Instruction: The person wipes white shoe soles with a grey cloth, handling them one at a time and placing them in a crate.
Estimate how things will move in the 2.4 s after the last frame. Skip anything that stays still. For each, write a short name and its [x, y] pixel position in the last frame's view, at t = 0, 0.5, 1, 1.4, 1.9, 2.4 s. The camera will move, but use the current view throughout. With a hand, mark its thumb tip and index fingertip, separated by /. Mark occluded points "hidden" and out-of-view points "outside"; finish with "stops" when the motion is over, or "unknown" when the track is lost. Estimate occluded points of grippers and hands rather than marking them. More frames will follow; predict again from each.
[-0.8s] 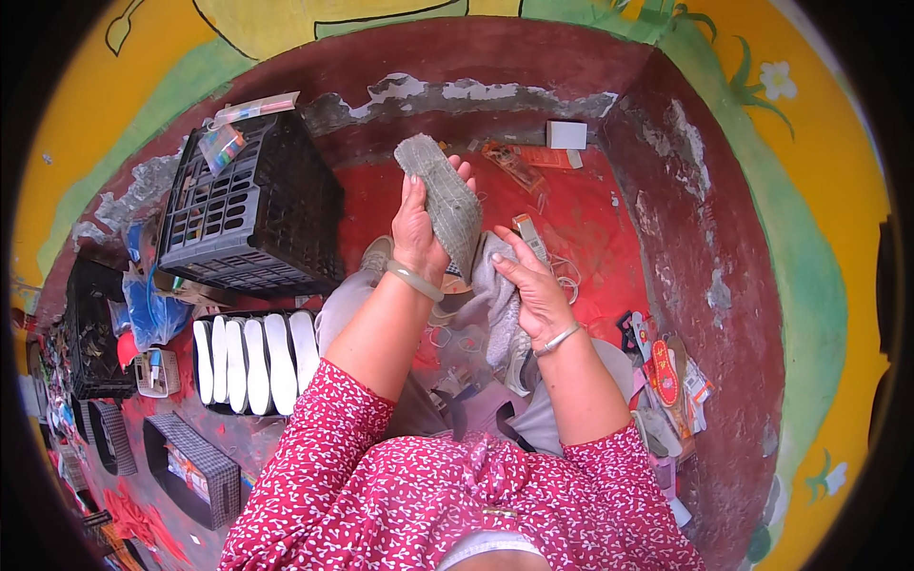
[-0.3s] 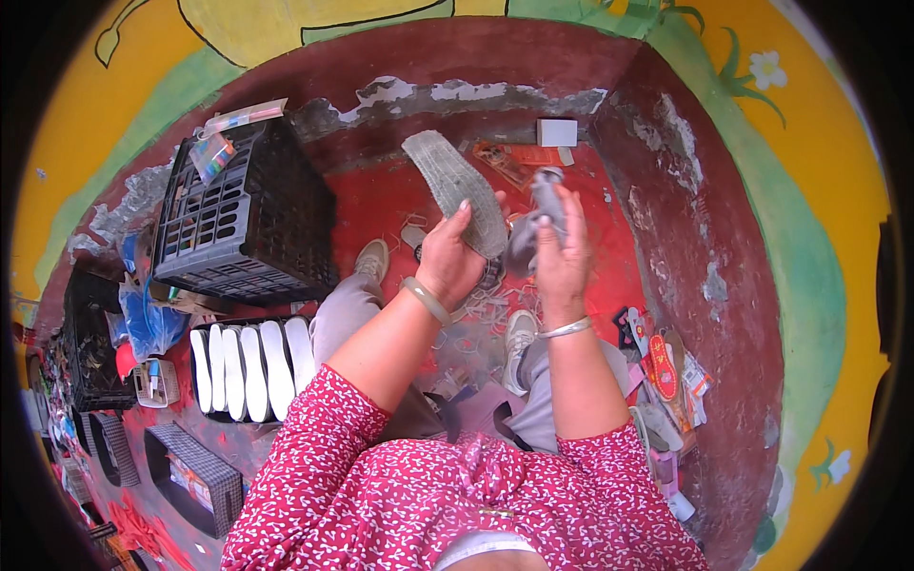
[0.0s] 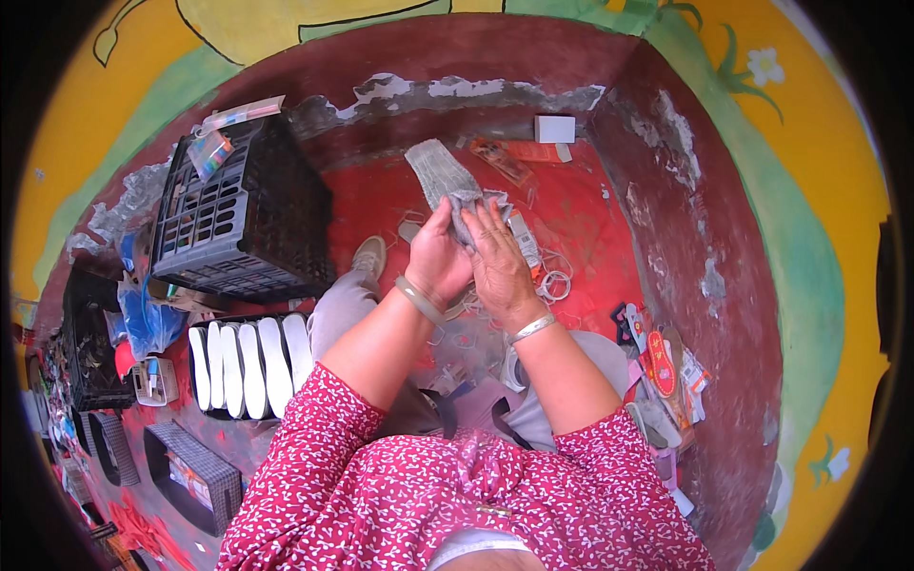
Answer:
grey-green shoe insole: [446, 183] [434, 180] [444, 179] [438, 197] [463, 191] [515, 209]
grey cloth: [474, 211] [544, 226] [472, 207] [468, 218] [488, 226] [543, 231]
left hand: [442, 199]/[479, 190] [431, 188]/[462, 178] [437, 197]/[480, 189] [423, 196]/[464, 185] [451, 201]/[484, 203] [494, 229]/[527, 232]
right hand: [472, 248]/[468, 213] [568, 214]/[571, 184] [485, 247]/[471, 217] [499, 260]/[487, 234] [494, 241]/[498, 219] [543, 224]/[540, 214]

